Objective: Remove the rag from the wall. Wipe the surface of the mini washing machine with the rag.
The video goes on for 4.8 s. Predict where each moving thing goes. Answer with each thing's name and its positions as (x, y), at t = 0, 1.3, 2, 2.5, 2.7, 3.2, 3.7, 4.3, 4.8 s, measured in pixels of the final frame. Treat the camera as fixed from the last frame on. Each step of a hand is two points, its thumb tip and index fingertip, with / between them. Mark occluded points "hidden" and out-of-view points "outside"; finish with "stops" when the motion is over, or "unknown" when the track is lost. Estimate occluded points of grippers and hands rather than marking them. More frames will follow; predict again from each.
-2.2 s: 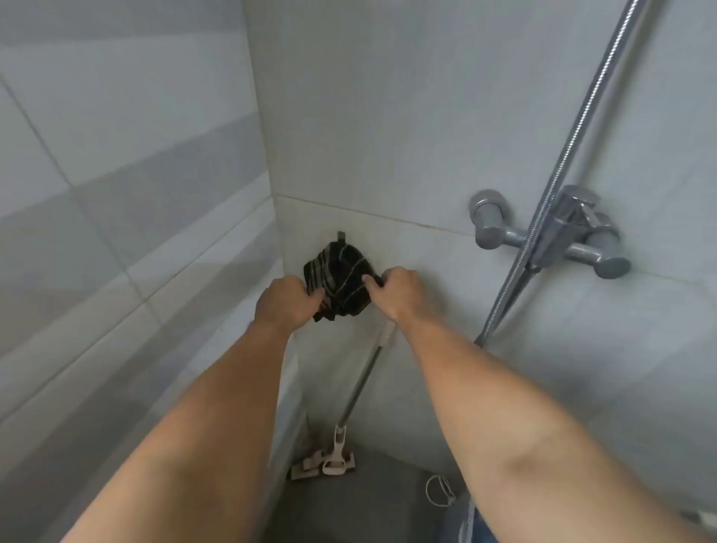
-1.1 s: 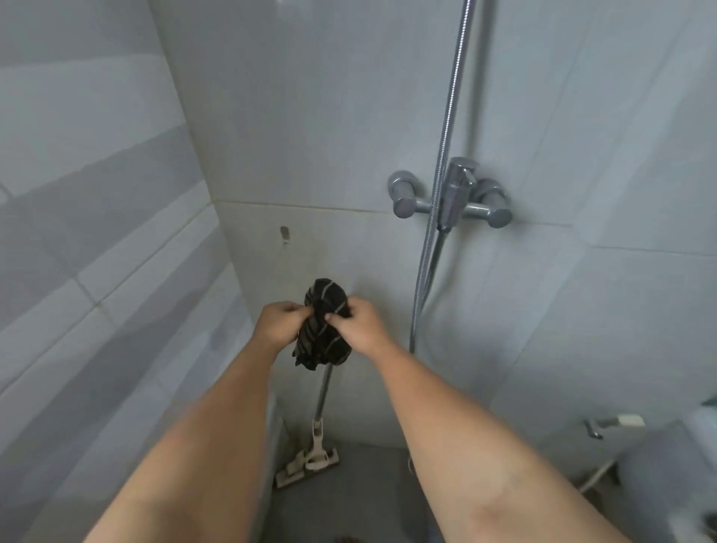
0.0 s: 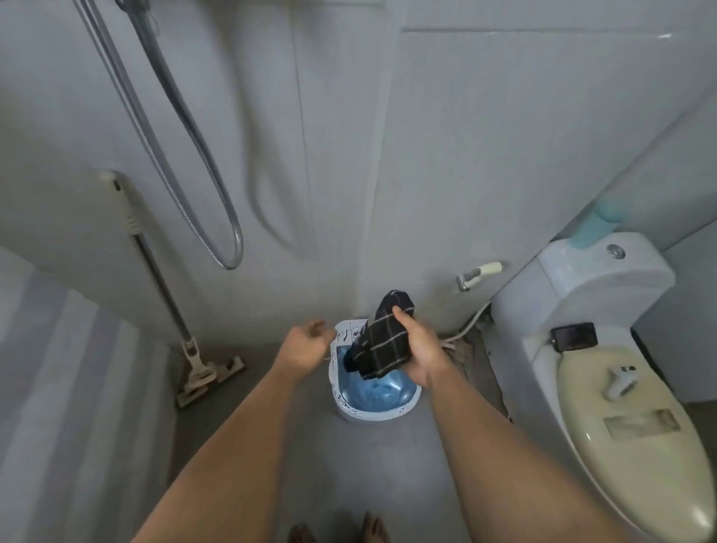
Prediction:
dark plaid rag: (381, 338) (350, 323) (346, 328) (337, 328) (336, 332) (334, 334) (339, 326) (347, 318) (329, 336)
left hand: (337, 329)/(327, 325) (343, 414)/(332, 361) stops
right hand: (389, 312)/(383, 321) (350, 338)/(353, 322) (345, 341)/(351, 327) (336, 342)/(341, 332) (338, 347)/(341, 339) (344, 346)/(339, 329) (340, 340)/(344, 321) (352, 333)/(353, 312) (341, 347)/(334, 335)

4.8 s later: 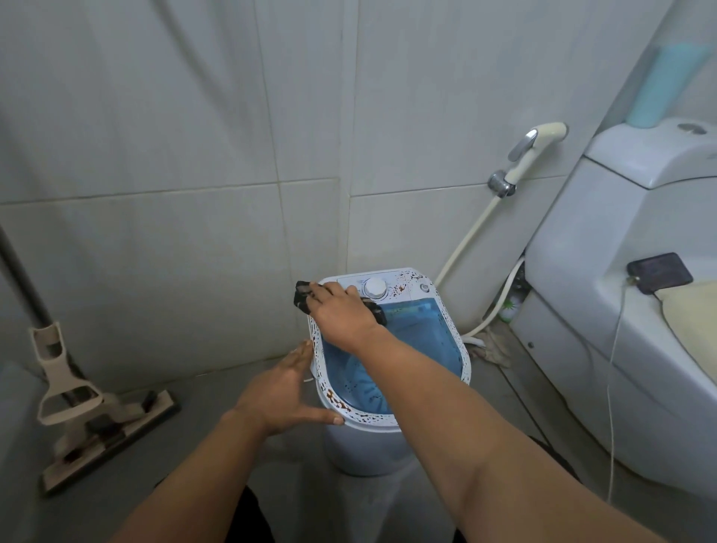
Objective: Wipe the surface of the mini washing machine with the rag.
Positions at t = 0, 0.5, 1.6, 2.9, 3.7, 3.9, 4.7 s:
dark plaid rag: (305, 297) (351, 274) (398, 273) (454, 321) (470, 368) (464, 379) (366, 412)
right hand: (326, 312)/(313, 296) (369, 274)/(360, 268) (410, 300)/(404, 281) (457, 330)/(456, 325) (462, 388)/(470, 366) (455, 406)/(464, 380) (381, 456)/(369, 422)

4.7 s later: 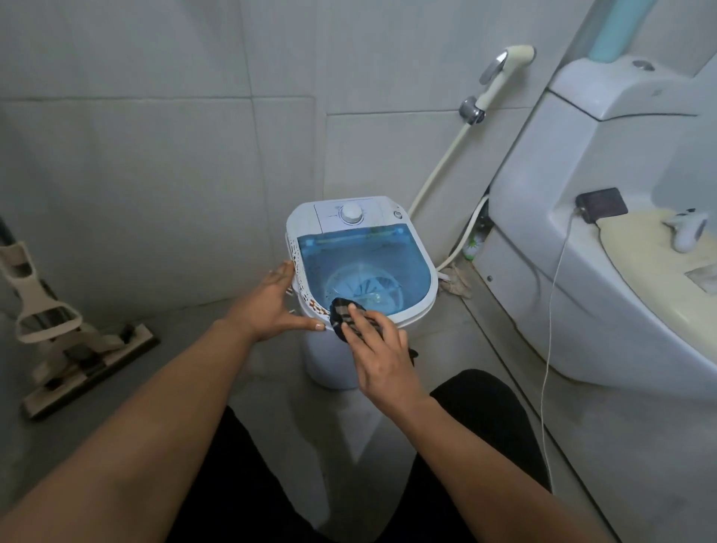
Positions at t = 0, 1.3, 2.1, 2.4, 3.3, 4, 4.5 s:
dark plaid rag: (345, 316) (290, 241) (323, 230) (296, 202) (320, 197) (276, 233) (306, 203)
left hand: (326, 328)/(299, 258) (318, 323)/(302, 284) (320, 321)/(289, 254) (320, 320)/(290, 254) (324, 323)/(295, 257) (324, 321)/(303, 252) (325, 321)/(300, 252)
right hand: (359, 350)/(348, 325) (296, 266)/(293, 258) (321, 204)/(316, 199) (317, 215)/(307, 209) (337, 217)/(326, 207) (297, 241)/(284, 239) (329, 204)/(318, 201)

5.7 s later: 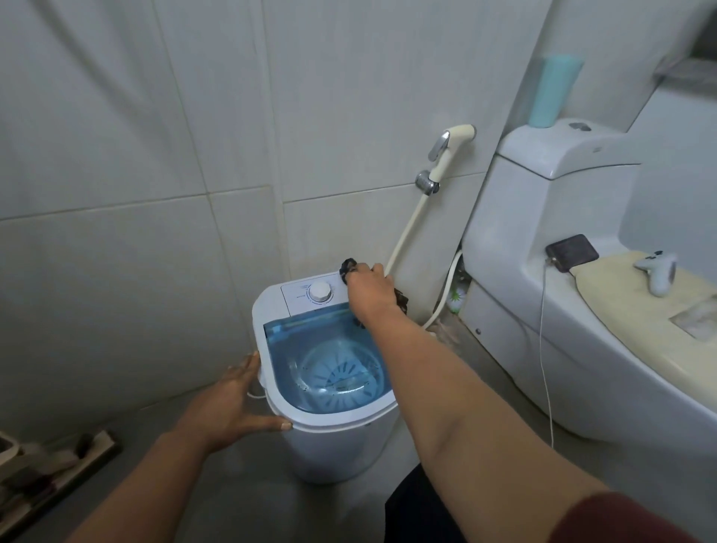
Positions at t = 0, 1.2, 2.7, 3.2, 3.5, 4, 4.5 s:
dark plaid rag: (350, 271) (390, 302) (320, 415) (290, 425) (281, 440) (266, 376) (282, 320)
right hand: (366, 289)/(354, 278) (393, 312)/(388, 305) (329, 439)/(326, 416) (285, 424)/(287, 397) (271, 394)/(275, 368) (255, 351)/(266, 324) (279, 345)/(280, 320)

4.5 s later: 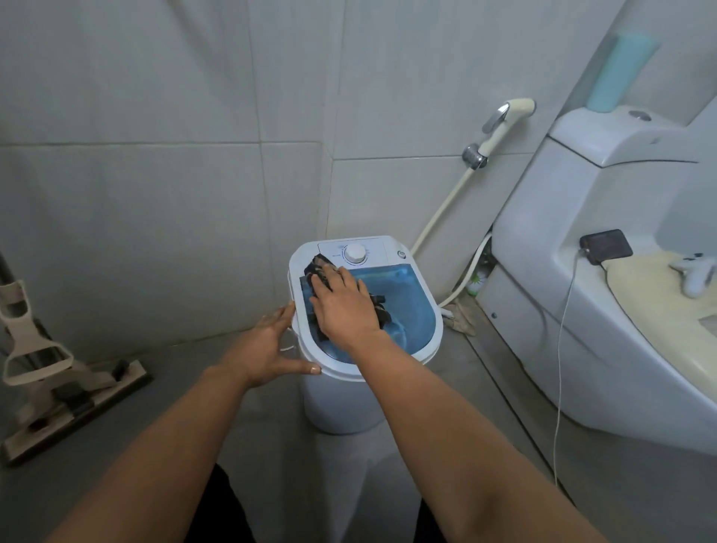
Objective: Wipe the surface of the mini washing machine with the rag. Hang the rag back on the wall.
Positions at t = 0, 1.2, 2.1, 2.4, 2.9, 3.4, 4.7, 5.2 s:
dark plaid rag: (319, 274) (372, 273) (415, 288) (416, 305) (336, 331) (370, 337) (303, 297) (37, 119)
left hand: (324, 370)/(302, 297) (322, 373)/(300, 296) (319, 371)/(302, 294) (320, 372)/(300, 296) (318, 370)/(299, 295) (322, 372)/(300, 297) (308, 356)/(283, 302) (32, 27)/(97, 156)
right hand: (315, 297)/(317, 274) (364, 293)/(367, 270) (412, 308)/(413, 288) (409, 332)/(414, 306) (326, 356)/(319, 324) (376, 360)/(366, 345) (311, 308)/(299, 296) (52, 16)/(59, 16)

